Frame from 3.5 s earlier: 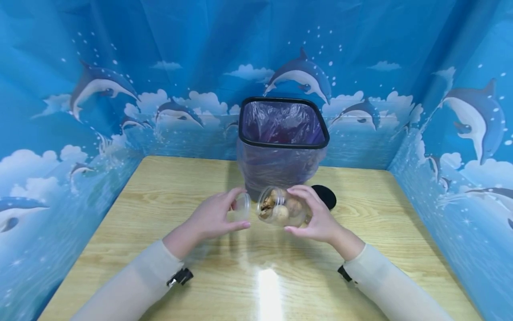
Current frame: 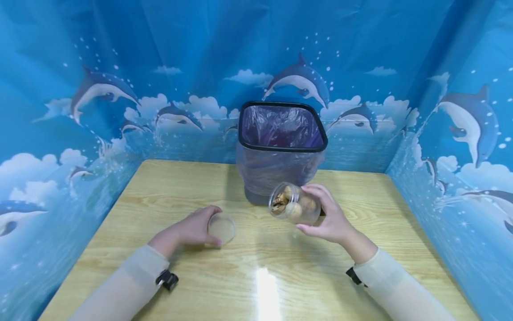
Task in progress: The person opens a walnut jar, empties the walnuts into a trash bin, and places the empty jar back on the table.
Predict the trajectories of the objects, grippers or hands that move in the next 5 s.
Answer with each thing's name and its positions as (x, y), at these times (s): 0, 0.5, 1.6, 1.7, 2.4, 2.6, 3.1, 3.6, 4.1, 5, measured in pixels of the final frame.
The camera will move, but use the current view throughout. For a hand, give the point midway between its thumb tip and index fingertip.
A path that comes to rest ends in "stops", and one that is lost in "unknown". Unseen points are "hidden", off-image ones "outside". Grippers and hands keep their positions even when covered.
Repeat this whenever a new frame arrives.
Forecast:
clear plastic jar: (295, 205) (298, 204) (305, 202) (305, 202) (310, 199) (312, 198) (317, 198) (317, 196) (322, 195) (328, 190)
bunch of walnuts: (293, 204) (296, 204) (302, 201) (303, 201) (308, 198) (310, 197) (314, 198) (314, 195) (319, 194) (324, 189)
right hand: (299, 209) (302, 208) (309, 206) (309, 205) (315, 204) (318, 202) (321, 201) (322, 198) (327, 196) (334, 192)

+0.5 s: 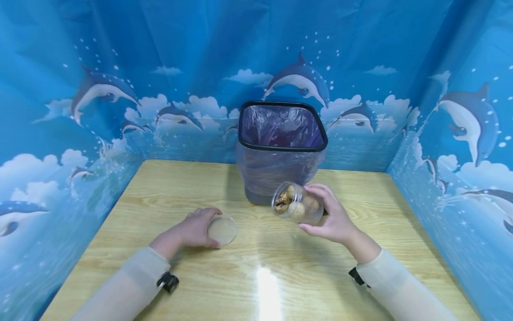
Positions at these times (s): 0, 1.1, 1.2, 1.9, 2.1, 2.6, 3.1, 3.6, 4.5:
clear plastic jar: (298, 204) (305, 202) (305, 201) (310, 199) (312, 198) (317, 198) (317, 196) (322, 195) (327, 190)
bunch of walnuts: (296, 204) (302, 201) (303, 200) (308, 198) (310, 197) (314, 197) (314, 195) (319, 194) (324, 189)
right hand: (302, 208) (309, 206) (309, 205) (315, 203) (317, 202) (321, 201) (322, 197) (327, 196) (334, 192)

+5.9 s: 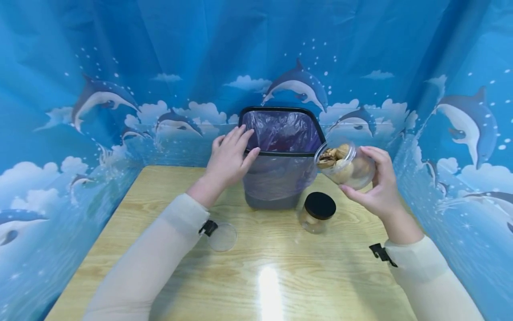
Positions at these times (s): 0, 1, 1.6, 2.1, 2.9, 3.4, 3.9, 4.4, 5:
clear plastic jar: (345, 166) (347, 129) (342, 123) (336, 122) (332, 124) stops
bunch of walnuts: (341, 164) (343, 129) (337, 125) (333, 124) (328, 128) (326, 132) (332, 131) stops
right hand: (352, 167) (353, 131) (346, 124) (337, 121) (332, 122) (330, 123) (331, 124) (330, 125) (328, 126)

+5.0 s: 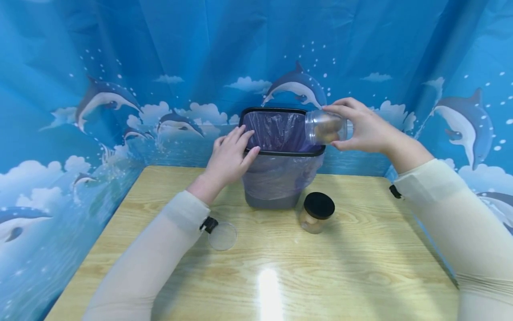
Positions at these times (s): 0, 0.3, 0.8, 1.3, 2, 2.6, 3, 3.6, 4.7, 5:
clear plastic jar: (329, 128) (329, 127) (329, 127) (329, 126) (326, 122) (316, 131) (313, 131) (315, 130) stops
right hand: (326, 127) (327, 127) (328, 126) (327, 126) (326, 120) (319, 130) (316, 131) (319, 130) stops

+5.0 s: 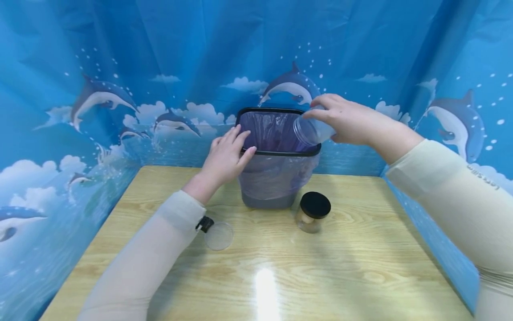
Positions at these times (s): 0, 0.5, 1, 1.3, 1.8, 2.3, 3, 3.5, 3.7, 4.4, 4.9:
clear plastic jar: (314, 128) (316, 129) (317, 130) (320, 130) (329, 128) (333, 131) (337, 143) (334, 156) (332, 159) (328, 165) (323, 171)
right hand: (317, 129) (318, 130) (319, 130) (321, 132) (329, 132) (334, 136) (339, 148) (338, 161) (337, 166) (334, 170) (330, 176)

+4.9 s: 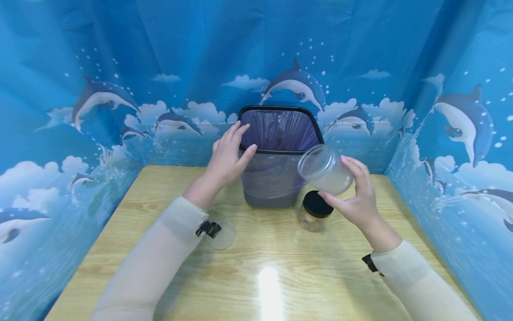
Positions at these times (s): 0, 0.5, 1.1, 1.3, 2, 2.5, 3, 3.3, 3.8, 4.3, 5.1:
clear plastic jar: (325, 170) (321, 176) (316, 183) (314, 186) (310, 192) (305, 198) (304, 200) (303, 202) (301, 204) (301, 205) (299, 208)
left hand: (251, 134) (245, 140) (240, 155) (237, 160) (231, 175) (227, 186) (226, 198) (226, 207) (225, 217) (223, 225) (220, 231)
right hand: (332, 175) (327, 180) (323, 188) (322, 190) (317, 195) (312, 199) (310, 202) (309, 204) (306, 206) stops

